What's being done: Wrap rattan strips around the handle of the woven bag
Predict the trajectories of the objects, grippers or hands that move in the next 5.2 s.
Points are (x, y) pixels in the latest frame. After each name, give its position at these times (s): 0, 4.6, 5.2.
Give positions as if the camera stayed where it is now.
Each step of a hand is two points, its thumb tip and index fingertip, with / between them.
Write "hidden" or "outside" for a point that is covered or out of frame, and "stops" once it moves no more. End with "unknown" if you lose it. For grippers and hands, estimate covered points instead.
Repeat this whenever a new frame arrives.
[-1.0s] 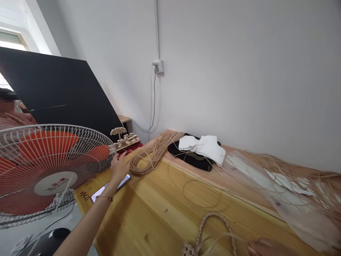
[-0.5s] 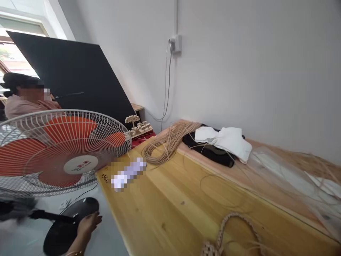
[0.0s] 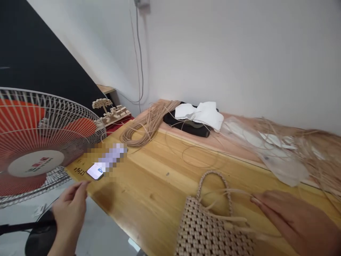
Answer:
left hand: (98, 177)/(98, 178) (96, 188)/(100, 183) (98, 186)/(101, 183)

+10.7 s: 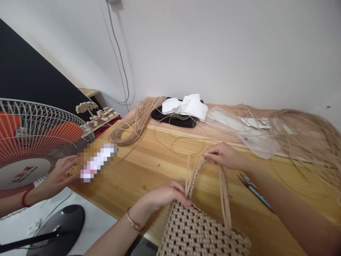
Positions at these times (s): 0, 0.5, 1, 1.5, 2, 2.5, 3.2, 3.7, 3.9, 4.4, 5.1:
woven rattan bag: (202, 230) (201, 225) (200, 217) (201, 214) (200, 213) (199, 214) (200, 213) (200, 216) (206, 204) (203, 212) (203, 212)
flat rattan handle strips: (217, 162) (209, 169) (203, 165) (202, 164) (200, 163) (201, 163) (198, 161) stops
left hand: (194, 206)/(188, 205) (192, 205)/(177, 205) (191, 207)/(185, 205) (196, 199)/(194, 185) (200, 177)/(198, 178) (199, 170)/(193, 182) (196, 166)/(191, 178) (192, 170)/(184, 176) (190, 178)/(192, 174) (218, 218)/(217, 219) (212, 206)/(212, 204)
right hand: (204, 155)/(214, 164) (200, 163)/(202, 173) (202, 165)/(199, 171) (202, 163)/(203, 171) (202, 163)/(203, 172) (202, 164)/(203, 173) (197, 160)/(200, 168) (197, 162)/(195, 168) unknown

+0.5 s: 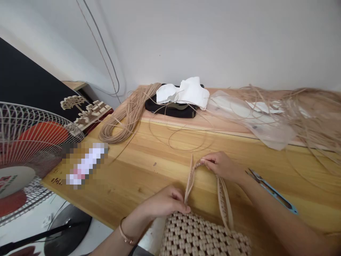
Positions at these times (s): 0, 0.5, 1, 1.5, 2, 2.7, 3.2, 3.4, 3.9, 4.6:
woven rattan bag: (204, 235) (204, 226) (204, 222) (203, 222) (201, 223) (203, 222) (203, 225) (210, 217) (207, 222) (207, 222)
flat rattan handle strips: (212, 167) (205, 162) (204, 161) (202, 160) (203, 160) (200, 158) stops
left hand: (193, 213)/(176, 213) (192, 213)/(186, 211) (197, 205)/(195, 186) (202, 179)/(199, 178) (200, 169)/(194, 183) (197, 165)/(191, 178) (192, 170)/(183, 176) (190, 183)/(192, 177) (227, 235)/(224, 233) (218, 217)/(217, 213)
right hand: (201, 160)/(204, 170) (203, 161)/(201, 168) (203, 159)/(205, 169) (203, 159)/(205, 169) (204, 161)/(205, 170) (198, 156)/(202, 165) (198, 158)/(196, 165) unknown

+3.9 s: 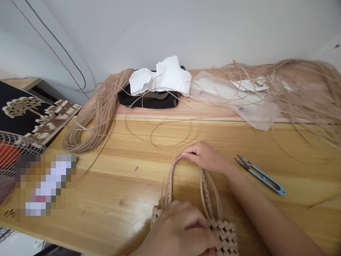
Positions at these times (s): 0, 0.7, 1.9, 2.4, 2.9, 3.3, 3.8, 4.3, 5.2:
woven rattan bag: (196, 233) (197, 233) (196, 233) (197, 236) (196, 238) (190, 232) (190, 233) (184, 215) (181, 203)
left hand: (218, 251)/(215, 243) (208, 226)/(207, 220) (202, 242)/(200, 219) outside/(206, 234) outside/(203, 207) (168, 171)/(166, 188) (179, 211)/(174, 207) (179, 206)/(175, 205) (180, 205)/(181, 188)
right hand: (183, 155)/(191, 163) (182, 156)/(190, 165) (181, 152)/(189, 161) (179, 153)/(184, 160) (182, 154)/(185, 161) (185, 152)/(189, 161) (187, 152)/(191, 160) (189, 152)/(190, 161) (188, 152)/(185, 158)

